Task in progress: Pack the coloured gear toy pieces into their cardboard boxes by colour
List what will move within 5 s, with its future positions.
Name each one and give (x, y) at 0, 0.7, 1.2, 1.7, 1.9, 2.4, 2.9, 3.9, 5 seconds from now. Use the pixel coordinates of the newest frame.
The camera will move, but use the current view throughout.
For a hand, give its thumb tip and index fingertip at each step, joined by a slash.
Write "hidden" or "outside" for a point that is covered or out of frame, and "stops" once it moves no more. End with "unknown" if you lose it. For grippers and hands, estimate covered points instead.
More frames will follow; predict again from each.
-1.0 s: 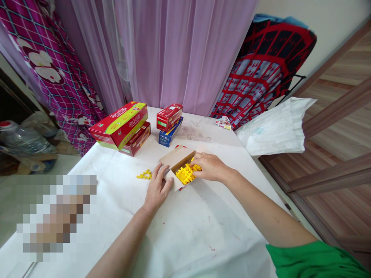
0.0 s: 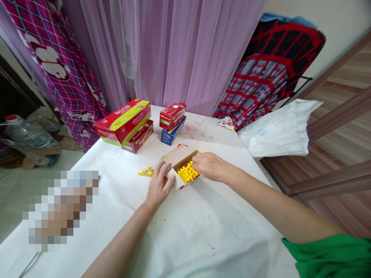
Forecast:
yellow gear toy piece: (147, 172) (147, 172) (147, 172) (147, 172) (147, 172) (147, 172) (144, 169) (199, 164) hidden
left hand: (172, 175)/(170, 164) (172, 176)/(170, 164) (172, 176)/(170, 165) (172, 176)/(170, 164) (171, 176)/(170, 164) (149, 173)/(147, 166) (139, 172)/(137, 172) (195, 167)/(190, 165) (155, 172)/(150, 166)
right hand: (195, 170)/(196, 170) (198, 170)/(196, 173) (198, 171)/(195, 174) (199, 164)/(191, 165) (202, 155)/(194, 157) (208, 153)/(201, 152) (215, 157)/(213, 153) (220, 158)/(208, 161) (208, 151)/(202, 151)

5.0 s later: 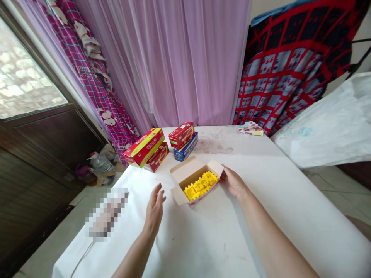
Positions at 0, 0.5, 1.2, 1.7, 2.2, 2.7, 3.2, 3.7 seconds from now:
left hand: (163, 189)/(163, 183) (186, 187)/(184, 178) (190, 180)/(188, 170) (192, 179)/(189, 171) (183, 182)/(184, 170) (190, 188)/(190, 176) (190, 188)/(193, 178) (192, 198)/(198, 185)
right hand: (219, 166)/(215, 166) (216, 181)/(211, 169) (213, 182)/(212, 169) (211, 181)/(214, 170) (226, 171)/(216, 175) (216, 178)/(213, 175) (212, 189)/(208, 176) (213, 193)/(208, 179)

